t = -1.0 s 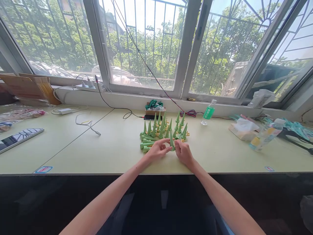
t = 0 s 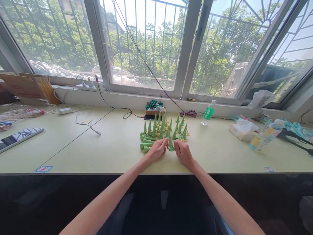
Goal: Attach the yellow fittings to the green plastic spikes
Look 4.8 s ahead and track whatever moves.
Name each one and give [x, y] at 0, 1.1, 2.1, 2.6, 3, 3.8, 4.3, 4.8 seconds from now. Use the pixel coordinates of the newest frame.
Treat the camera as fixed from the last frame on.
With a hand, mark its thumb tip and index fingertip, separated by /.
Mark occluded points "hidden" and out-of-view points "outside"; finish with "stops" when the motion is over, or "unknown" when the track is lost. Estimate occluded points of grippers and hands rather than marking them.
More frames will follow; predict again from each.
left hand: [168, 139]/[168, 148] [168, 139]/[170, 155] [169, 141]/[170, 154] [168, 140]/[170, 154] [171, 143]/[168, 154] [173, 148]/[166, 151] [172, 145]/[172, 142] [170, 140]/[169, 140]

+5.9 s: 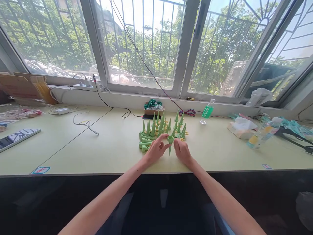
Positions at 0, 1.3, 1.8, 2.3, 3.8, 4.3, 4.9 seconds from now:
left hand: [170, 145]/[168, 137] [171, 146]/[171, 142] [170, 141]/[169, 153] [173, 148]/[171, 143] [167, 138]/[168, 146] [169, 140]/[170, 154] [172, 145]/[171, 141]

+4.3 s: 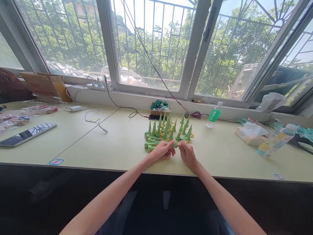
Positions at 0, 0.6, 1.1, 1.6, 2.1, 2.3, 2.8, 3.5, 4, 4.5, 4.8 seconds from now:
green plastic spike: [176, 144] [176, 144] [176, 144] [176, 144] [176, 141] [175, 141] [174, 141] [171, 142] [170, 143] stops
left hand: [174, 141]/[174, 155] [177, 146]/[176, 142] [173, 139]/[176, 154] [176, 146]/[175, 143] [176, 147]/[175, 140] [176, 147]/[175, 140] [176, 147]/[174, 142] [176, 145]/[175, 143] [176, 145]/[176, 146] stops
right hand: [180, 144]/[181, 151] [180, 143]/[181, 149] [180, 145]/[181, 151] [179, 143]/[181, 150] [178, 143]/[179, 149] [177, 143]/[179, 150] [177, 144]/[178, 150] [174, 146]/[176, 151] stops

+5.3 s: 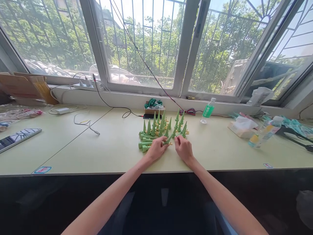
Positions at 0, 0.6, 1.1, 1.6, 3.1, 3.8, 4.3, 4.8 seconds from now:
left hand: [169, 144]/[168, 140] [168, 140]/[165, 145] [167, 141]/[164, 146] [166, 139]/[163, 145] [171, 145]/[171, 147] [168, 142]/[169, 143] stops
right hand: [176, 138]/[176, 142] [181, 140]/[182, 140] [182, 142]/[182, 140] [182, 142]/[179, 141] [173, 142]/[172, 143] stops

